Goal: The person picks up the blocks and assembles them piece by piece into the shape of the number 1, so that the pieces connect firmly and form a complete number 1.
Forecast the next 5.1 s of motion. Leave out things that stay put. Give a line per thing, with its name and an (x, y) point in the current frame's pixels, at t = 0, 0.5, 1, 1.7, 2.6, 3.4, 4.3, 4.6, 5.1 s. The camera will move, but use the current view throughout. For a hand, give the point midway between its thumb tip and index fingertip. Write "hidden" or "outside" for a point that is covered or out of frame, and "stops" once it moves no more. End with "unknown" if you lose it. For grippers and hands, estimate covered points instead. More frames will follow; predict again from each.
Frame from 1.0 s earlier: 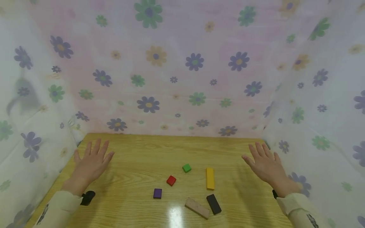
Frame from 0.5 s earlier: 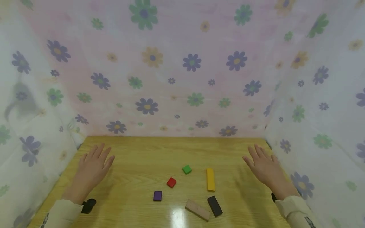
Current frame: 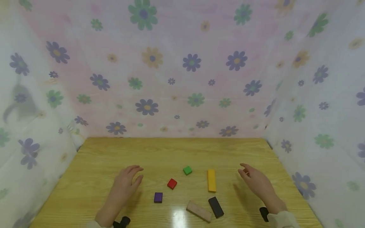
plain wooden rectangular block: (199, 212) (199, 212) (199, 212) (200, 214) (200, 216) (193, 216) (189, 213) stops
black rectangular block: (216, 207) (216, 207) (216, 207) (214, 208) (217, 207) (219, 208) (204, 200) (201, 199) (199, 197)
left hand: (146, 174) (190, 206) (192, 209) (196, 211) (196, 217) (190, 218) (189, 215) stops
right hand: (242, 168) (231, 190) (225, 199) (219, 203) (217, 203) (221, 203) (207, 194) (205, 193) (202, 191)

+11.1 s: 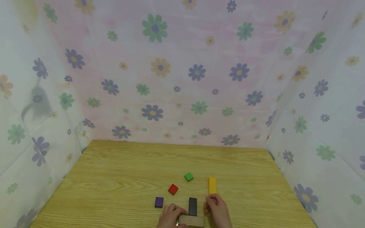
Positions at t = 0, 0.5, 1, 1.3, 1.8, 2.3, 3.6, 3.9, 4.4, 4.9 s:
long yellow block: (213, 188) (213, 188) (213, 188) (213, 188) (210, 187) (209, 187) (196, 185) (194, 184) (191, 183) (190, 185)
right hand: (210, 198) (217, 198) (223, 195) (219, 195) (214, 196) (213, 188) (198, 183) (197, 181) (194, 180) (193, 184)

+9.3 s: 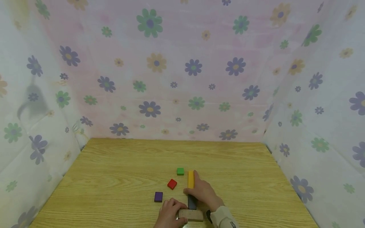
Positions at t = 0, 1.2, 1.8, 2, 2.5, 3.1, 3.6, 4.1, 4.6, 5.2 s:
right hand: (193, 181) (196, 179) (200, 184) (200, 188) (200, 203) (200, 208) (199, 212) (199, 213) (200, 210) (200, 190)

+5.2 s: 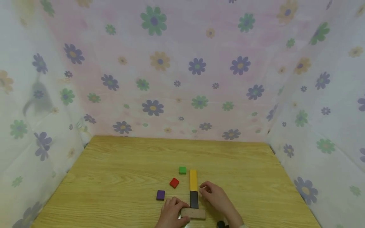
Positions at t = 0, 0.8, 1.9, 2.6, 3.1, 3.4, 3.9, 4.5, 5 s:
small green square block: (182, 170) (182, 170) (181, 170) (183, 164) (192, 157) (195, 161) (195, 164) stops
right hand: (202, 189) (188, 172) (182, 171) (185, 165) (194, 157) (196, 161) stops

